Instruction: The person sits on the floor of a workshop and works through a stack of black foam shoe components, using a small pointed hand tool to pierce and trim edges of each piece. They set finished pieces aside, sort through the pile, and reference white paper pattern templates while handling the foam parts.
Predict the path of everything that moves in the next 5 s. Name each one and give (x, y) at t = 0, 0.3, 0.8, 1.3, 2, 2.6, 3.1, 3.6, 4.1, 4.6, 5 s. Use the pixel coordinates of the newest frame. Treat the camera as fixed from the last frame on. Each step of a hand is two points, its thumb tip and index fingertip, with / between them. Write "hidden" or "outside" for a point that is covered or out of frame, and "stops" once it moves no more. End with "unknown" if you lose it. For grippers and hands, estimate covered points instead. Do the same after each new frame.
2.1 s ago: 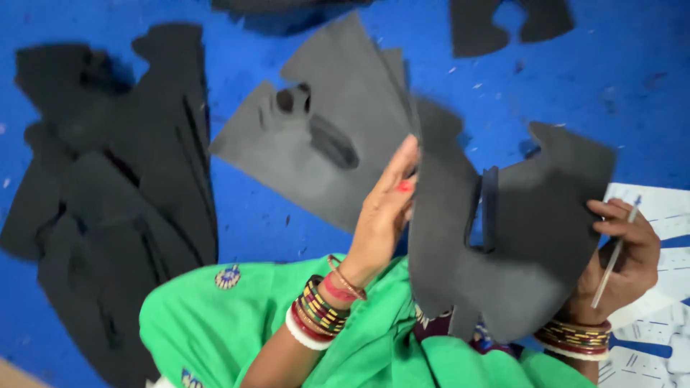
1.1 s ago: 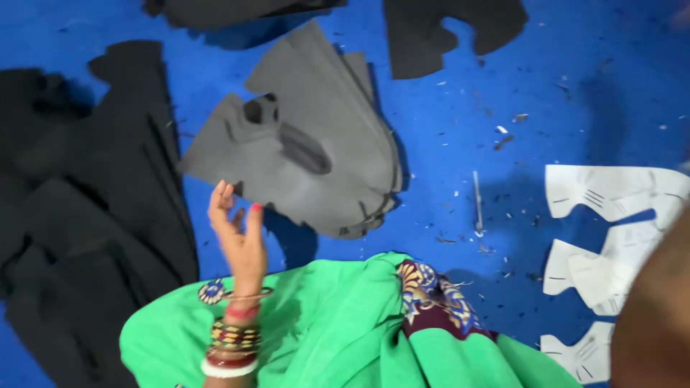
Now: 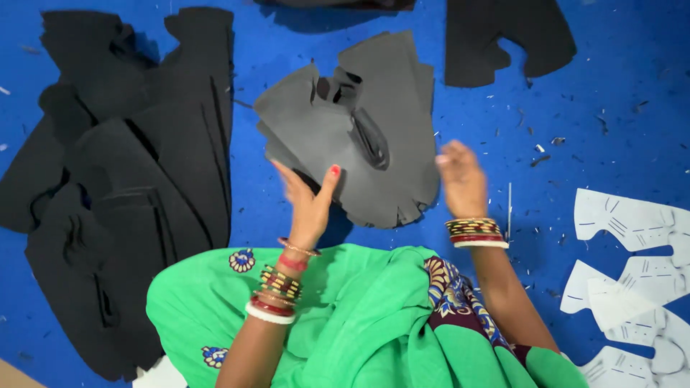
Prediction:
thin pen-like pointed tool: hidden (459, 198) (416, 190) (430, 204) (458, 194) (438, 190) (507, 197) (449, 182) (445, 173) (445, 175) (470, 196)
stack of gray-black foam shoe pieces: (361, 131) (348, 126) (350, 128) (350, 128) (354, 125) stops
left hand: (335, 173)/(276, 162) (370, 233)/(368, 173) (374, 228)/(368, 181) (373, 227)/(369, 182) (344, 164)/(333, 136) (369, 227)/(378, 168) (358, 187)/(366, 158) (352, 183)/(364, 175) (371, 214)/(376, 167) (370, 213)/(378, 171) (347, 176)/(353, 152)
right hand: (456, 155)/(452, 143) (442, 182)/(431, 168) (395, 184)/(394, 177) (408, 197)/(405, 193) (424, 185)/(431, 178) (407, 188)/(407, 182) (471, 178)/(480, 179) (409, 182)/(414, 174) (412, 169)/(414, 163) (417, 178)/(421, 172) (439, 188)/(444, 186)

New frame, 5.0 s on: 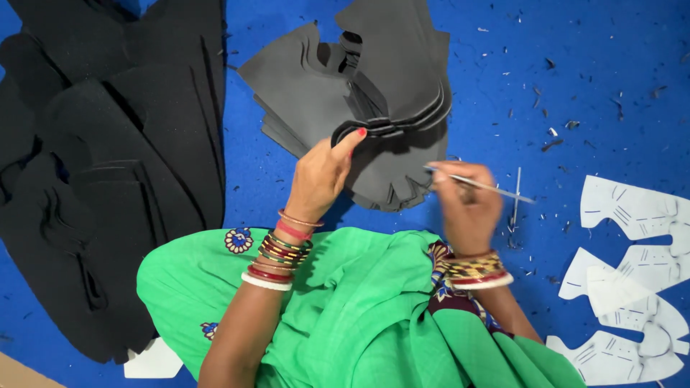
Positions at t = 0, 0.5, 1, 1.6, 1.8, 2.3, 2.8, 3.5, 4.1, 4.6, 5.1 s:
thin pen-like pointed tool: (479, 184) (442, 166) (480, 153) (424, 158) (448, 152) (461, 151) (454, 160) (442, 149) (501, 160) (452, 157) (473, 162)
stack of gray-black foam shoe pieces: (361, 99) (359, 99) (358, 99) (360, 91) (362, 91) (360, 88) (359, 86) (353, 89) (356, 86) (352, 98) (353, 96)
left hand: (351, 158)/(360, 133) (371, 194)/(374, 158) (362, 205)/(377, 155) (352, 163)/(362, 154) (372, 202)/(377, 153) (364, 195)/(377, 147) (348, 144)/(349, 129) (368, 174)/(375, 141) (348, 147)/(360, 127) (366, 174)/(375, 156) (360, 191)/(380, 157)
right hand: (447, 174)/(452, 173) (414, 159)/(414, 149) (440, 150)/(444, 148) (396, 157)/(398, 151) (418, 152)/(418, 145) (427, 150)/(430, 145) (421, 155)/(424, 151) (410, 150)/(410, 147) (473, 153)/(477, 146) (418, 154)/(422, 140) (439, 158)/(443, 150)

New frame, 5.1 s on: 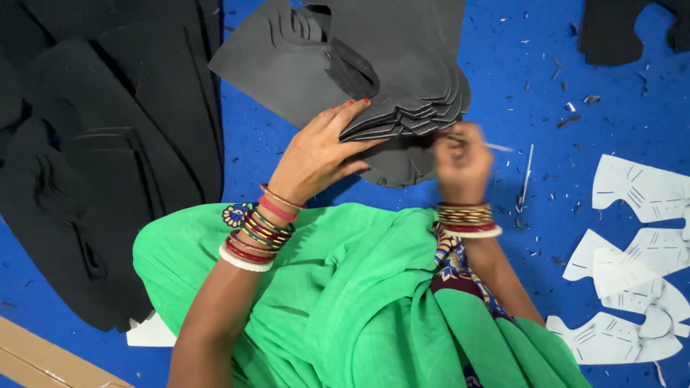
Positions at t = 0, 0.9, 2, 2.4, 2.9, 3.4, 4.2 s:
thin pen-like pointed tool: (479, 143) (458, 157) (452, 159) (449, 159) (479, 142) (458, 115) (447, 144)
stack of gray-black foam shoe pieces: (354, 70) (353, 69) (345, 62) (347, 63) (343, 63) (339, 56) (338, 53)
left hand: (359, 172)/(381, 135) (377, 159)/(382, 135) (354, 138)/(367, 118) (358, 138)/(369, 121) (357, 139)/(368, 122) (350, 139)/(357, 117) (349, 136)/(362, 115)
right hand: (443, 139)/(448, 131) (425, 154)/(427, 150) (405, 143)/(410, 131) (413, 156)/(415, 151) (458, 151)/(457, 141) (437, 135)/(432, 124) (415, 145)/(417, 137)

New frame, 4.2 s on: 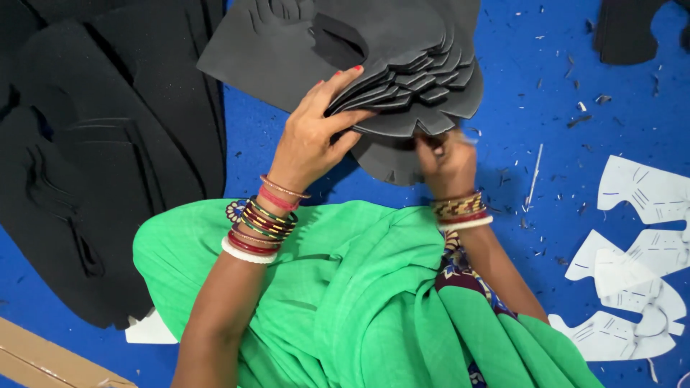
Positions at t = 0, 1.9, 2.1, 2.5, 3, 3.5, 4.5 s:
thin pen-like pointed tool: (453, 142) hidden (454, 125) (471, 117) (447, 119) (460, 122) (443, 127)
stack of gray-black foam shoe pieces: (348, 48) outside outside stops
left hand: (356, 132)/(369, 111) outside outside (376, 138)/(357, 90) (395, 166)/(394, 124) (386, 169)/(396, 129) (359, 119)/(367, 108)

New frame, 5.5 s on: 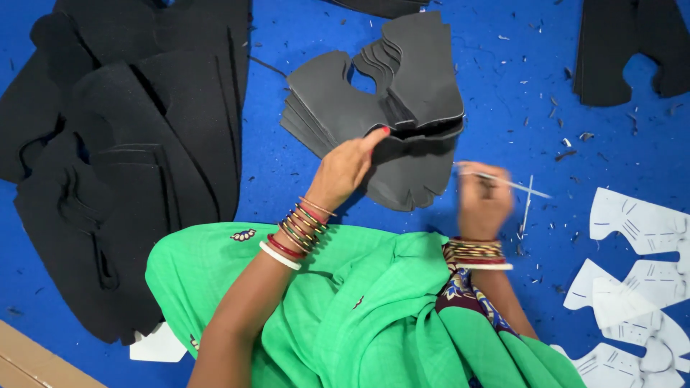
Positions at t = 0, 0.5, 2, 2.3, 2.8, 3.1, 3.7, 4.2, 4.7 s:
thin pen-like pointed tool: (505, 182) (453, 175) (439, 164) (443, 184) (478, 179) (456, 167) (450, 179) (482, 172) (454, 162)
left hand: (374, 162)/(384, 137) (386, 204)/(395, 159) (371, 152)/(378, 141) (372, 152)/(379, 141) (371, 154)/(379, 143) (392, 187)/(391, 156) (372, 152)/(377, 138) (374, 156)/(380, 141) (395, 200)/(392, 155)
right hand: (468, 170)/(472, 169) (428, 169)/(431, 165) (415, 163)/(416, 160) (421, 181)/(421, 177) (450, 188)/(454, 173) (451, 185)/(449, 179) (424, 178)/(426, 173) (450, 178)/(458, 162) (439, 181)/(431, 169)

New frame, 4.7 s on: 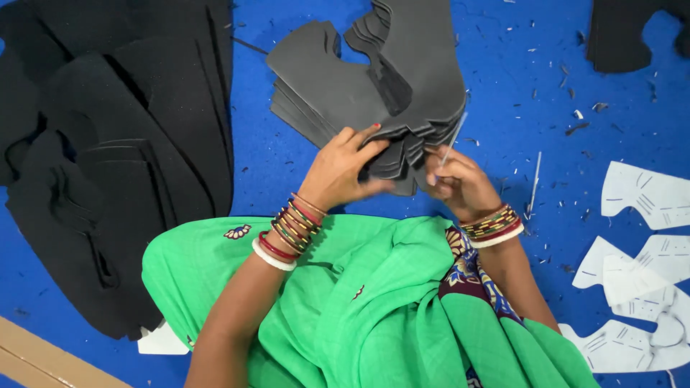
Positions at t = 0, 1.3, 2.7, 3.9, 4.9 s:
thin pen-like pointed tool: (452, 145) (471, 158) (474, 146) (434, 162) (445, 148)
stack of gray-black foam shoe pieces: (382, 88) (379, 89) (376, 87) (378, 80) (370, 76)
left hand: (390, 189)/(385, 142) (368, 158)/(375, 133) (366, 152)/(369, 125) (369, 155)/(374, 121) (365, 156)/(367, 118)
right hand: (436, 167)/(428, 154) (455, 174)/(454, 163) (449, 157)/(450, 142) (409, 166)/(408, 160) (412, 158)/(411, 150)

